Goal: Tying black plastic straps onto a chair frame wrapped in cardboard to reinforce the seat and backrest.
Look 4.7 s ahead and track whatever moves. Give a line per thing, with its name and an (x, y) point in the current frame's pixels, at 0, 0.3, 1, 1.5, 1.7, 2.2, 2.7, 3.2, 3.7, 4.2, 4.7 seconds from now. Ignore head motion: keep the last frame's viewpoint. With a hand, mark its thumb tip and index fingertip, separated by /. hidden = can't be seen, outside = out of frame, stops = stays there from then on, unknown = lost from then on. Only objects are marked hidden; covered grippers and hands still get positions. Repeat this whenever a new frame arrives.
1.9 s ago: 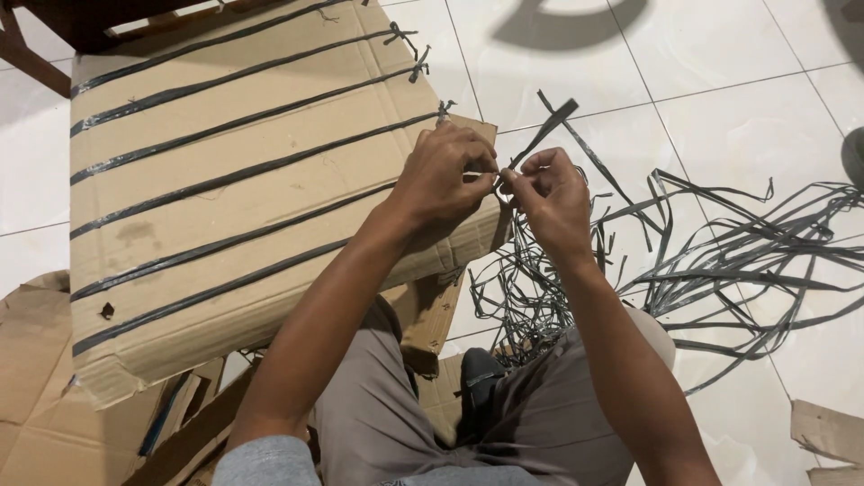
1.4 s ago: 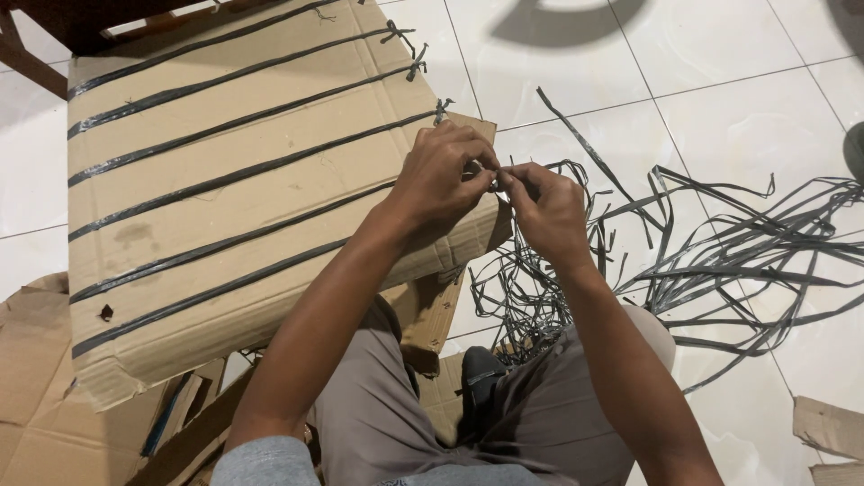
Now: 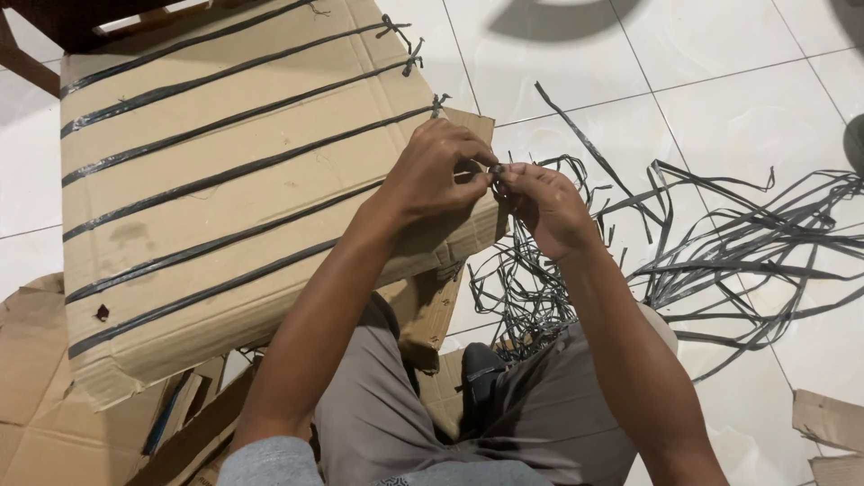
wooden chair with cardboard-wrapped seat: (259, 178) (259, 178) (259, 178) (259, 178) (259, 178) (247, 164) (256, 151) (222, 150) (211, 74) (221, 59) (224, 34)
black plastic strap: (497, 171) (497, 173) (491, 183) (498, 190) (505, 191) outside stops
left hand: (485, 178)/(491, 169) (487, 177)/(489, 175) (466, 165)/(466, 161) (503, 171)/(503, 148) (511, 182)/(498, 174) (448, 234)/(447, 226) (119, 307)/(105, 294) (105, 342)/(126, 289) (91, 216)/(43, 213) (87, 217)/(120, 198) (140, 197)/(170, 183)
right hand: (511, 178)/(499, 179) (512, 183)/(499, 181) (510, 208)/(503, 201) (501, 209)/(497, 195) (530, 195)/(519, 182) (485, 184)/(483, 159) (456, 184)/(451, 168) (465, 180)/(452, 167) (419, 103)/(411, 92) (365, 168)/(354, 122) (409, 99)/(389, 65)

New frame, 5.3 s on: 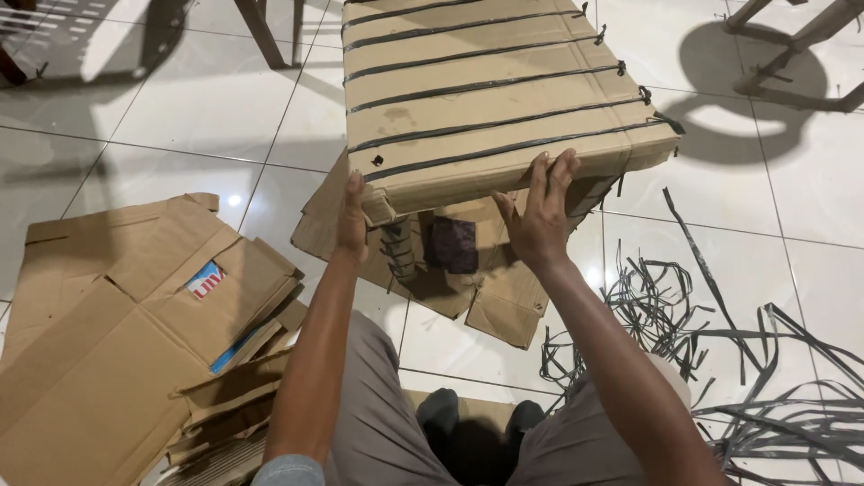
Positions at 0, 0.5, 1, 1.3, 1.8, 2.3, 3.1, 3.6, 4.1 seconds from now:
wooden chair with cardboard-wrapped seat: (489, 74) (504, 101) (526, 108) (538, 114) (548, 112) (546, 115) (525, 118) (501, 132) (498, 138)
left hand: (355, 172)/(356, 167) (458, 220)/(437, 202) (506, 242)/(480, 230) (556, 257)/(532, 233) (508, 206)/(493, 214) (412, 79)/(388, 78) (397, 116)/(380, 116) (377, 167)/(358, 172) (378, 189)/(363, 199)
right hand: (491, 193)/(542, 150) (565, 163)/(599, 144) (561, 180)/(620, 180) (608, 174)/(654, 169) (633, 173)/(665, 170) (614, 196)/(641, 190) (635, 200)/(646, 186) (640, 196)/(646, 178) (649, 197)/(661, 184)

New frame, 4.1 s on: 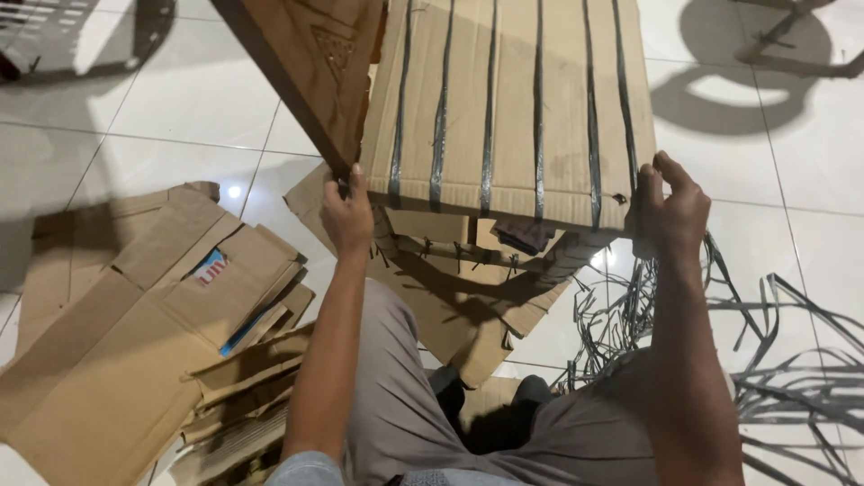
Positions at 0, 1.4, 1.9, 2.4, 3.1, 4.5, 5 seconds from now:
wooden chair with cardboard-wrapped seat: (493, 111) (363, 112) stops
large flattened cardboard box with blue label: (142, 317) (142, 317) (142, 317) (142, 317) (204, 378) (138, 413) (23, 467)
left hand: (359, 165)/(347, 176) (278, 335)/(275, 327) (238, 372)/(242, 372) (206, 389)/(222, 388) (256, 409)/(261, 419) (146, 458)/(148, 475) outside
right hand: (645, 172)/(659, 158) (433, 391)/(426, 367) (402, 408)/(394, 389) (452, 385)/(442, 371) (435, 394)/(427, 384) (397, 376)/(400, 369) (427, 418)/(431, 406)

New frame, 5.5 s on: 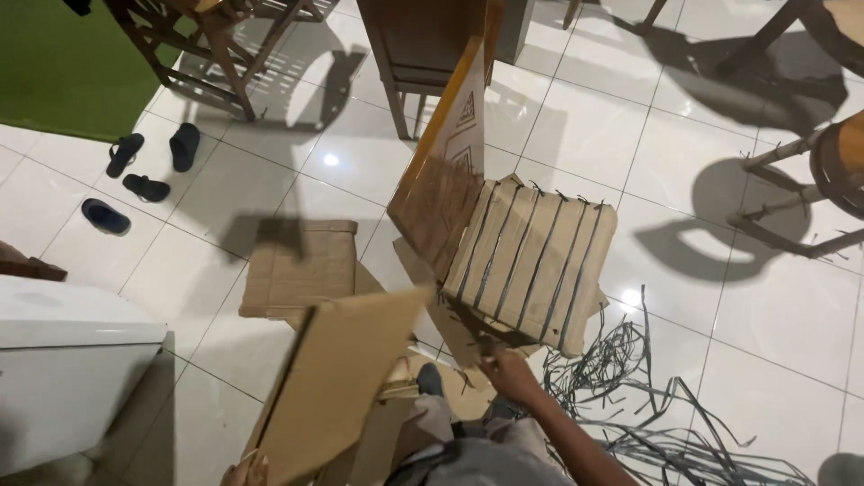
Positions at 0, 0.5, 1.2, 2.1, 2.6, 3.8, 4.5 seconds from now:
large flattened cardboard box with blue label: (284, 361) (358, 402) (429, 347) (498, 379) (496, 368) (521, 372) (525, 339)
right hand: (477, 361)/(486, 356) (484, 401)/(484, 396) (466, 398)/(477, 402) (515, 451)/(517, 411) (561, 441)/(553, 447) (610, 458)/(612, 437) (663, 413)/(654, 387)

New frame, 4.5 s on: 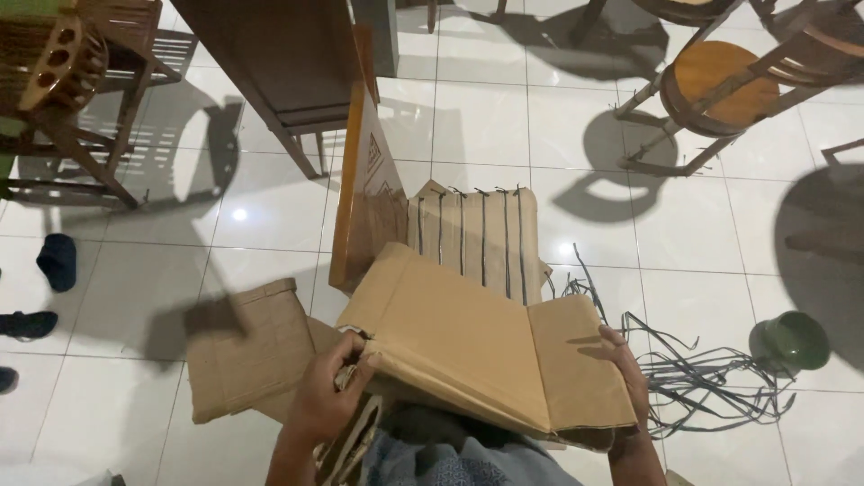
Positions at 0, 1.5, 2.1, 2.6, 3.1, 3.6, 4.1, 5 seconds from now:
large flattened cardboard box with blue label: (473, 351) (430, 283) (430, 284) (433, 241) (433, 215) (425, 215) (425, 208) (426, 207)
left hand: (374, 362)/(367, 366) (409, 334)/(413, 302) (429, 397)/(412, 335) (437, 332)/(424, 295) (439, 305)/(423, 268) (417, 332)/(404, 285) (432, 319)/(422, 280) (421, 320)/(419, 289)
right hand: (607, 353)/(595, 332) (486, 353)/(465, 345) (464, 378)/(455, 357) (439, 362)/(446, 313) (436, 331)/(448, 289) (439, 332)/(440, 284) (427, 315)/(430, 268) (419, 324)/(426, 291)

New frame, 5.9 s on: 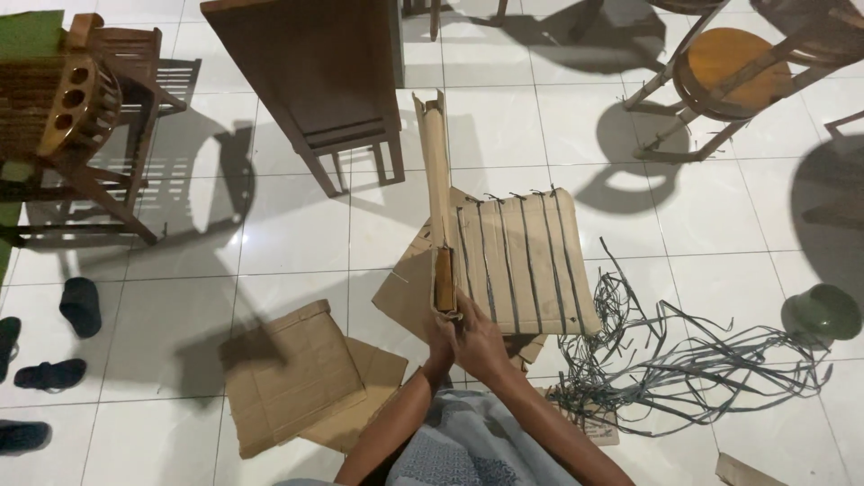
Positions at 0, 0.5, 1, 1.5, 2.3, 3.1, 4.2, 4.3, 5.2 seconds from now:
large flattened cardboard box with blue label: (439, 205) (447, 200) (455, 198) (471, 215) (461, 266) stops
left hand: (455, 324)/(454, 318) (455, 313)/(457, 308) (465, 303)/(459, 315) (473, 333)/(461, 320) (409, 408)/(406, 406) (437, 413)/(435, 410) (442, 418)/(436, 414) (441, 415)/(437, 411) (438, 369)/(437, 362)
right hand: (447, 322)/(452, 284) (450, 322)/(454, 292) (471, 345)/(473, 331) (512, 415)/(519, 408) (548, 458)/(549, 462) (565, 471)/(565, 479) (569, 479)/(568, 484) (570, 477)/(568, 484) outside

